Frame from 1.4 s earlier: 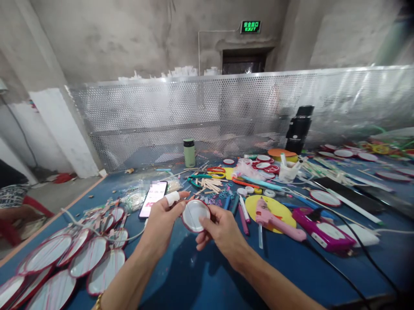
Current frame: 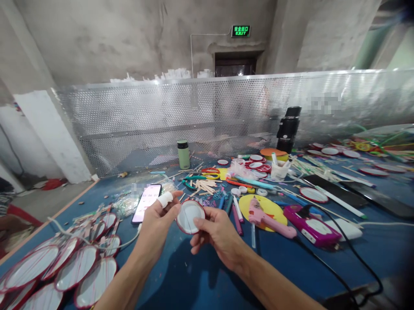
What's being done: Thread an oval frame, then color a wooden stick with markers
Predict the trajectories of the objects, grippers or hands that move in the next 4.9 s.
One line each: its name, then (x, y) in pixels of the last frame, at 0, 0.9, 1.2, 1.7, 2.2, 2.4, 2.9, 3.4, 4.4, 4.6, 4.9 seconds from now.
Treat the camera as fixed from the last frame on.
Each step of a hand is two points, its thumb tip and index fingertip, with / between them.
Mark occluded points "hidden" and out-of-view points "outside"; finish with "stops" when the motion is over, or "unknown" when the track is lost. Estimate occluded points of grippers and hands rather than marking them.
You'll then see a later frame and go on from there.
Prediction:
red-rimmed white oval frame: (191, 217) (192, 213) (194, 212) (184, 207) (181, 206) (182, 206) (182, 206) (183, 207) (181, 203) stops
left hand: (182, 203)/(181, 193) (178, 199)/(179, 191) (188, 207)/(181, 192) (178, 205)/(170, 188) (174, 206)/(169, 190) (175, 205)/(169, 190) (174, 207)/(170, 190) (177, 206)/(170, 189) (179, 202)/(173, 190) stops
right hand: (190, 218)/(189, 219) (190, 215)/(189, 217) (192, 213)/(191, 214) (195, 216)/(196, 220) (213, 191)/(210, 193) (214, 187)/(212, 189) (211, 196)/(211, 197) (212, 194)/(211, 195) (199, 230)/(194, 234) (196, 223)/(193, 227) (199, 206)/(198, 209)

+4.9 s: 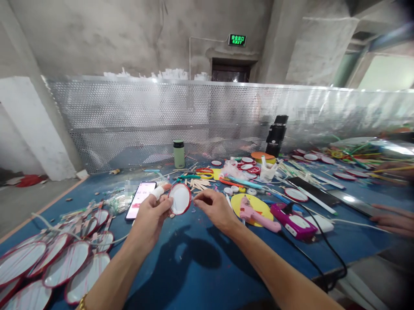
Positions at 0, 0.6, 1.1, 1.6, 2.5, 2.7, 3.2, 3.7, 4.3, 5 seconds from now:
red-rimmed white oval frame: (180, 199) (184, 203) (185, 203) (186, 209) (178, 216) (182, 203) (195, 215) (197, 216) (195, 210) (185, 203)
thin wooden stick tool: hidden hidden hidden hidden (191, 195) (189, 197) (185, 200) (186, 203) (183, 200) hidden
left hand: (178, 198)/(172, 186) (185, 200)/(181, 188) (188, 200)/(184, 189) (190, 205)/(188, 187) (188, 203)/(191, 189) (182, 197)/(176, 185) (190, 206)/(185, 197) (189, 208)/(187, 199) (189, 205)/(185, 197) (178, 198)/(174, 190)
right hand: (196, 203)/(194, 205) (197, 211)/(196, 210) (195, 211)/(194, 215) (198, 216)/(192, 212) (220, 200)/(216, 196) (213, 196)/(204, 183) (192, 225)/(189, 200) (187, 226)/(186, 207) (186, 215)/(180, 205) (194, 229)/(181, 203)

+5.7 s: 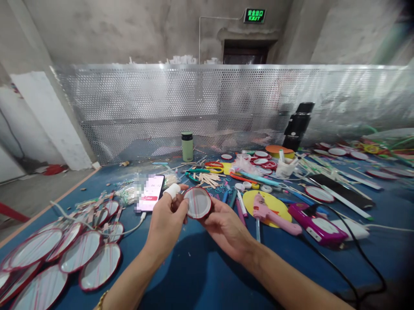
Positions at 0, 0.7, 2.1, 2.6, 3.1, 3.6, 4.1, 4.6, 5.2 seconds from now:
red-rimmed white oval frame: (197, 203) (200, 203) (210, 219) (210, 220) (209, 219) (209, 222) stops
left hand: (190, 198)/(188, 188) (193, 201)/(190, 190) (199, 211)/(199, 192) (199, 212)/(201, 201) (198, 210)/(198, 192) (197, 213)/(199, 219) (198, 215)/(201, 215) (200, 214)/(201, 197) (198, 215)/(201, 196)
right hand: (205, 226)/(193, 195) (208, 220)/(198, 197) (207, 199)/(207, 204) (206, 200)/(206, 204) (208, 194)/(206, 203) (209, 206)/(211, 210) (210, 207)/(211, 209) (209, 207)/(210, 210) (209, 203)/(208, 209)

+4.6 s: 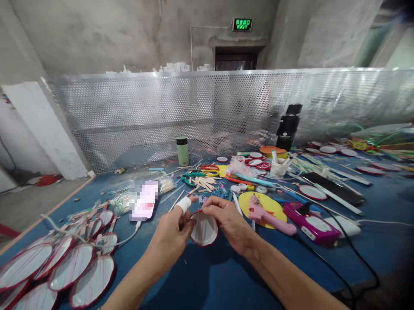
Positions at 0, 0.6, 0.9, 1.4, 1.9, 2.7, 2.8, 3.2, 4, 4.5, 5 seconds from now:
red-rimmed white oval frame: (204, 228) (204, 227) (204, 224) (204, 225) (200, 220) (192, 210) (192, 210) (191, 209) (190, 209) (189, 208) (184, 203)
thin wooden stick tool: hidden hidden hidden hidden (187, 203) (179, 198) (179, 198) (179, 198) (180, 197) (179, 197) (180, 209)
left hand: (194, 219)/(195, 201) (193, 220)/(196, 201) (192, 218)/(194, 198) (192, 221)/(195, 201) (195, 213)/(189, 198) (189, 206)/(182, 191) (189, 207)/(182, 191) (186, 208)/(181, 191) (184, 206)/(180, 193) (187, 207)/(183, 193) (185, 202)/(184, 186)
right hand: (203, 211)/(204, 214) (202, 207)/(202, 214) (200, 204)/(202, 208) (201, 206)/(198, 209) (207, 197)/(202, 201) (230, 176)/(229, 181) (231, 176)/(232, 181) (223, 183)/(223, 178) (221, 191)/(216, 194) (221, 185)/(219, 186) (202, 216)/(201, 220)

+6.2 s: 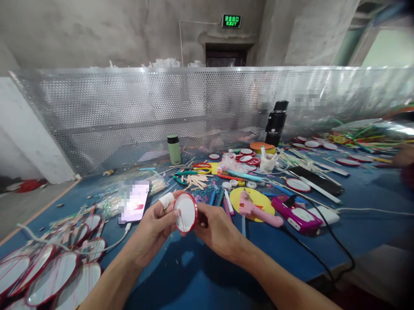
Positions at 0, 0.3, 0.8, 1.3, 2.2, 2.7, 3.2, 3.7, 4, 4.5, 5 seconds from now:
red-rimmed white oval frame: (186, 213) (186, 213) (190, 211) (192, 216) (183, 210) (193, 218) (196, 223) (195, 225) (195, 223) (194, 222) (184, 207)
thin wooden stick tool: (181, 219) (181, 219) (181, 222) (180, 225) (179, 220) (179, 200) hidden hidden hidden hidden (170, 196)
left hand: (186, 211)/(187, 208) (186, 211)/(188, 199) (183, 209)/(188, 192) (180, 213)/(188, 191) (179, 205)/(185, 189) (186, 212)/(181, 194) (188, 217)/(185, 196) (188, 219)/(190, 201) (187, 216)/(184, 197) (187, 215)/(184, 196) (177, 204)/(168, 185)
right hand: (195, 226)/(189, 224) (195, 224)/(190, 229) (193, 220)/(188, 225) (196, 210)/(194, 213) (203, 206)/(195, 194) (191, 216)/(191, 199) (185, 225)/(190, 215) (185, 226)/(188, 215) (186, 221)/(187, 213) (185, 222)/(187, 213) (188, 219)/(182, 210)

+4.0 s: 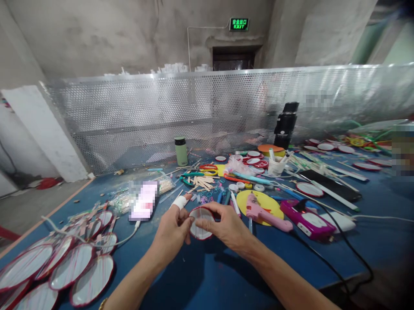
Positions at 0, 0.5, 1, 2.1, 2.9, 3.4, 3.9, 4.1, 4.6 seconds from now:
red-rimmed white oval frame: (201, 223) (201, 222) (191, 207) (193, 212) (200, 223) (202, 229) (204, 234) stops
thin wooden stick tool: hidden hidden (177, 196) (181, 198) (184, 202) hidden hidden hidden hidden
left hand: (194, 216)/(190, 198) (194, 215)/(190, 196) (185, 204)/(176, 186) (187, 208)/(179, 189) (191, 216)/(186, 194) (193, 220)/(192, 197) (196, 224)/(194, 198) stops
right hand: (193, 221)/(194, 213) (192, 221)/(194, 213) (196, 219)/(189, 210) (208, 227)/(197, 205) (205, 205)/(196, 206) (203, 204)/(196, 206) (201, 206)/(202, 214) stops

